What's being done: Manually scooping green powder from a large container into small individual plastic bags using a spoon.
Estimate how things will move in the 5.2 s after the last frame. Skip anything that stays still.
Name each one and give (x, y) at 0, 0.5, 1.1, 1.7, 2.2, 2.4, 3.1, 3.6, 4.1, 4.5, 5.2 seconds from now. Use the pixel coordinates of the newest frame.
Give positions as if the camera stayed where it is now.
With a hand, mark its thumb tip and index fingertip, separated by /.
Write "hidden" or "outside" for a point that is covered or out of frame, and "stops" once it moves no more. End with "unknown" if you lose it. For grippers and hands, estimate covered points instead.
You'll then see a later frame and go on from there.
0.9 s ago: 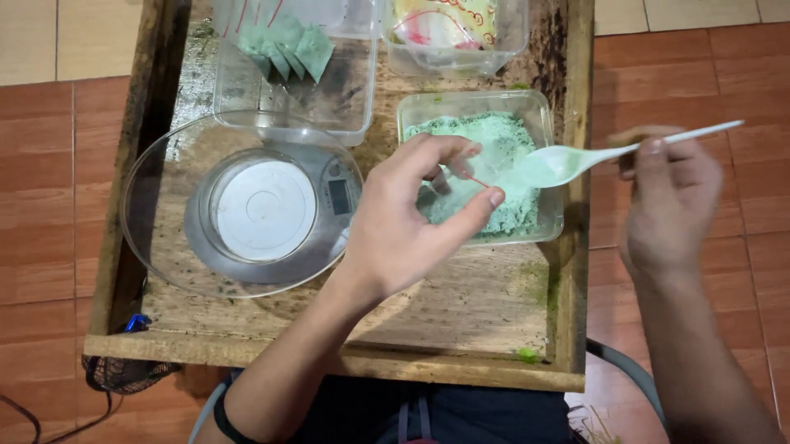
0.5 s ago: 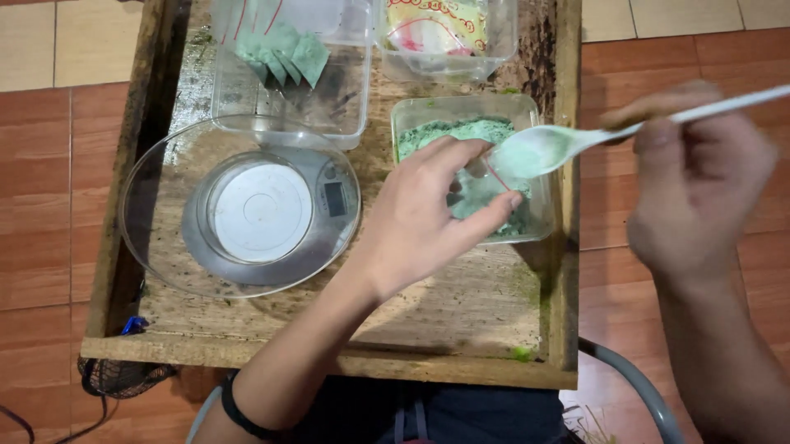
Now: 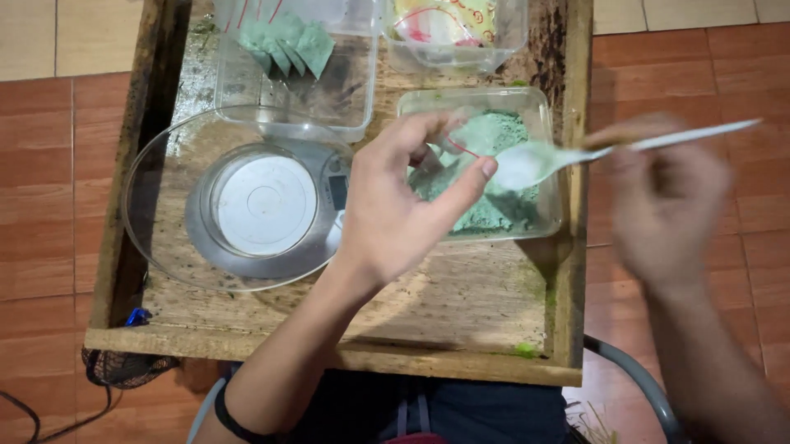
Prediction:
white plastic spoon: (599, 152) (562, 173) (494, 155) (506, 222) (499, 210) (573, 194) (541, 214) (575, 196) (585, 133) (571, 128) (610, 146)
small clear zip bag with red line: (457, 158) (444, 159) (433, 154) (430, 152) (428, 157) (435, 157) (438, 158) (439, 158) (445, 159) (445, 159) (490, 163)
left hand: (483, 165)/(467, 118) (470, 164)/(456, 130) (462, 163)/(451, 125) (457, 159)/(444, 118) (455, 164)/(440, 120) (458, 166)/(443, 126) (462, 171)/(447, 129) (469, 169)/(450, 127) (471, 167)/(456, 127) (471, 170)/(452, 132) (519, 181)/(494, 129)
right hand: (615, 137)/(589, 142) (563, 167)/(546, 173) (478, 162)/(472, 157) (489, 243)/(498, 226) (483, 208)/(488, 204) (562, 197)/(537, 206) (527, 204)/(510, 209) (556, 194)/(541, 194) (590, 122)/(573, 128) (584, 114)/(564, 118) (611, 138)/(589, 132)

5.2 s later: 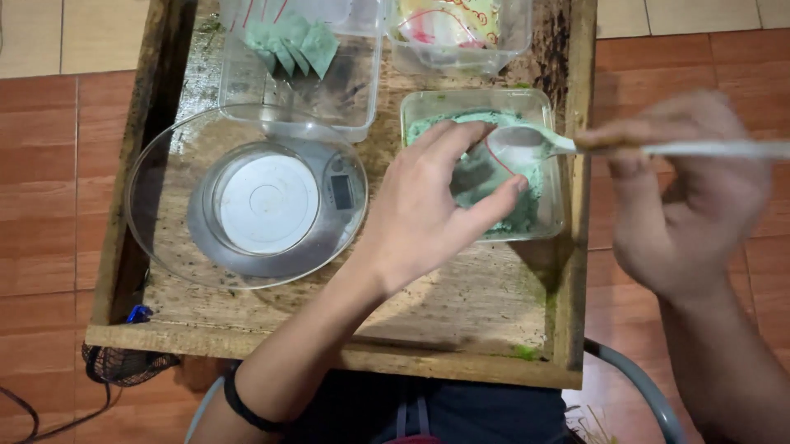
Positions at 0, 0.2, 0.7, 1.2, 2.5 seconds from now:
white plastic spoon: (611, 148) (668, 122) (553, 146) (611, 115) (557, 182)
small clear zip bag with red line: (491, 164) (484, 158) (466, 153) (480, 159) (471, 156)
left hand: (520, 182)/(496, 131) (509, 177)/(486, 129) (492, 169)/(468, 123) (498, 183)/(473, 133) (492, 177)/(471, 136)
right hand: (612, 140)/(590, 134) (735, 116)/(677, 116) (546, 142)/(530, 145) (645, 95)/(626, 106) (550, 179)/(537, 182)

